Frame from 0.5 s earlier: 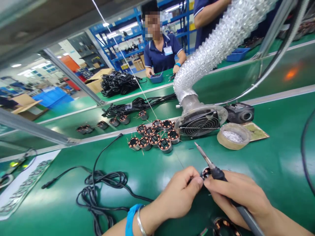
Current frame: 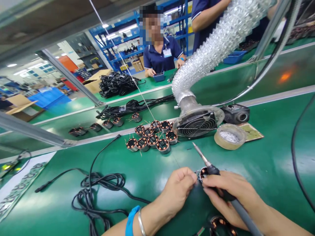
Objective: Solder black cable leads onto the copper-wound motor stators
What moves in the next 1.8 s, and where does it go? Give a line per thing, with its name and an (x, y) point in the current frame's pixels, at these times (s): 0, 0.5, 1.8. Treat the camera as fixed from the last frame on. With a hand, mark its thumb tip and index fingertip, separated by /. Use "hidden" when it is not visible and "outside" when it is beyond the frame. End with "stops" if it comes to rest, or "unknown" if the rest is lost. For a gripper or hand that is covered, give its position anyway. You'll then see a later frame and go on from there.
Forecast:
soldering iron: (225, 191) (231, 186) (250, 217)
thin solder wire: (135, 82) (132, 84) (136, 92)
right hand: (212, 187)/(205, 182) (212, 179)/(205, 172) (247, 213)/(231, 209)

